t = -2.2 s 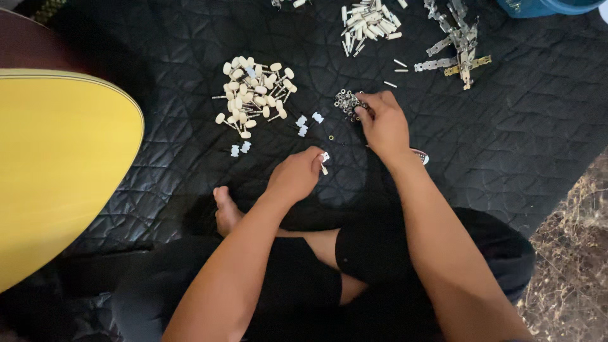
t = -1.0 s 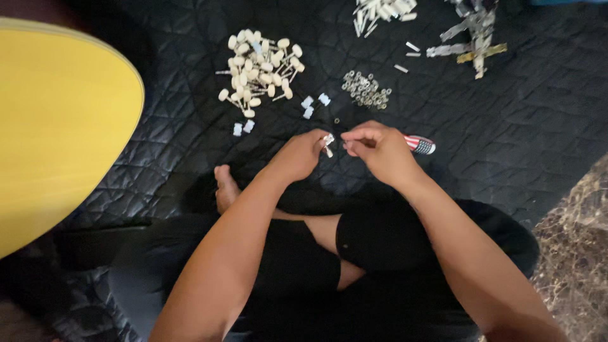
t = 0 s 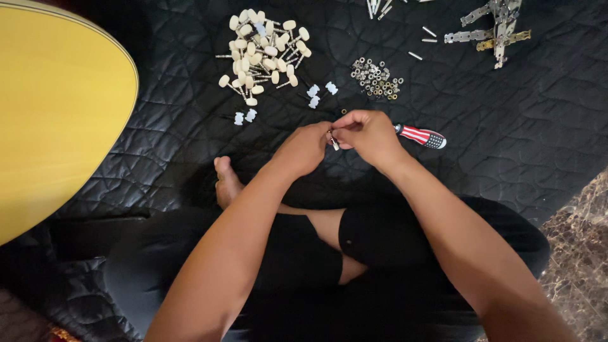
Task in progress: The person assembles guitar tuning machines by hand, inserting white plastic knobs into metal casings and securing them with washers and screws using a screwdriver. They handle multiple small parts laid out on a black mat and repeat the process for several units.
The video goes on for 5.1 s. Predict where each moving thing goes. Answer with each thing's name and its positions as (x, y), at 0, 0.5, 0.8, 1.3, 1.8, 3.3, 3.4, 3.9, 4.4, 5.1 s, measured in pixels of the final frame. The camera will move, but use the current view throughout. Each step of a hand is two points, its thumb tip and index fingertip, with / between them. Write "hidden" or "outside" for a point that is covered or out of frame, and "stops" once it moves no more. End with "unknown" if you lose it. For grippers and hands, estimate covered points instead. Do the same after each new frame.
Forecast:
right hand: (334, 134)/(333, 126) (338, 136)/(335, 130) (335, 135)/(335, 130) (360, 118)/(360, 115) (361, 121)/(358, 117) (342, 134)/(337, 129) (341, 134)/(337, 129) (336, 134)/(334, 131) (337, 135)/(337, 128) (335, 130)/(336, 123)

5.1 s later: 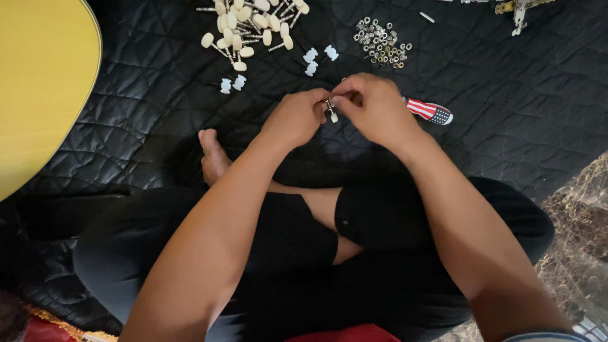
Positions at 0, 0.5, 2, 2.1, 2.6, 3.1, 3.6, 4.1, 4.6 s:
stars-and-stripes screwdriver: (420, 108) (409, 88) (352, 129) (352, 129) (352, 130) (333, 126) (331, 111) (336, 107) (323, 110)
left hand: (322, 103)/(332, 100) (319, 107)/(330, 102) (322, 111)/(328, 105) (322, 111)/(328, 105) (323, 113)/(330, 116) (312, 112)/(332, 98) (312, 110)/(331, 96) (308, 112)/(333, 103) (307, 111)/(326, 124)
right hand: (336, 101)/(336, 93) (420, 105)/(422, 94) (364, 142)/(362, 123) (364, 143)/(362, 124) (367, 143)/(364, 122) (356, 146)/(353, 117) (358, 119)/(362, 104) (353, 108)/(368, 84) (343, 104)/(358, 103)

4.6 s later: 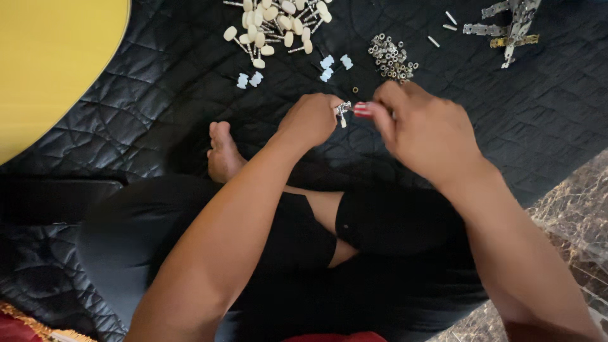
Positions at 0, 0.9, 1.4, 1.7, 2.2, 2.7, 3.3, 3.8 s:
stars-and-stripes screwdriver: (365, 110) (372, 108) (375, 104) (375, 102) (372, 107) (371, 106) (365, 108) (374, 111)
left hand: (324, 113)/(340, 127) (326, 113)/(345, 121) (321, 114)/(345, 123) (326, 112)/(349, 121) (325, 111)/(346, 117) (327, 112)/(345, 105) (325, 114)/(347, 116) (327, 115)/(345, 107)
right hand: (371, 109)/(384, 109) (383, 104)/(394, 101) (387, 111)/(396, 81) (382, 108)/(396, 77) (386, 94)/(401, 93) (375, 114)/(380, 96) (371, 119)/(371, 98) (379, 121)/(383, 90)

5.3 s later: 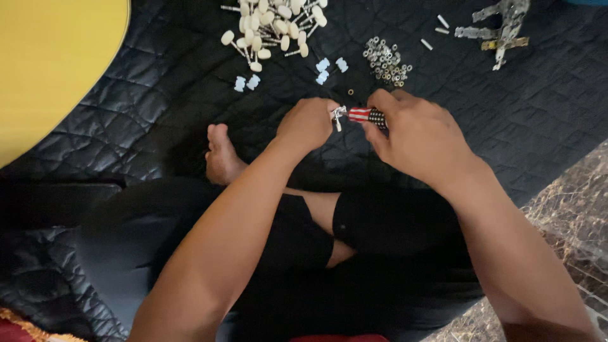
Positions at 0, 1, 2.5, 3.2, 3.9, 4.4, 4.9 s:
metal tuning machine plate with white knob: (337, 113) (338, 115) (360, 104) (390, 87) (388, 83) (385, 74) outside
stars-and-stripes screwdriver: (362, 115) (351, 121) (391, 137) (397, 135) stops
left hand: (323, 119)/(345, 121) (328, 119)/(330, 117) (348, 112)/(347, 114) (377, 94)/(387, 101) (375, 92)/(383, 100) (376, 83)/(384, 80) outside
right hand: (370, 128)/(375, 109) (364, 132)/(367, 125) (393, 129)/(403, 109) (403, 100)/(408, 91) (395, 104)/(415, 87) (410, 95)/(412, 73) (317, 75)/(308, 67)

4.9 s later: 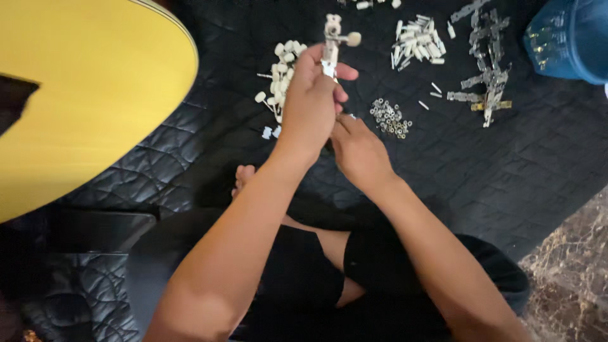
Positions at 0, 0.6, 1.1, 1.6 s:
metal tuning machine plate with white knob: (330, 55) (373, 61) (424, 127) (426, 140)
tuning peg with white knob: hidden (362, 131) (423, 156) (414, 155)
left hand: (327, 79)/(337, 51) (362, 86)/(373, 73) (402, 140)/(417, 136) (418, 150)/(424, 145)
right hand: (333, 133)/(325, 126) (367, 131)/(368, 125) (435, 161)/(436, 152) (423, 157)/(426, 152)

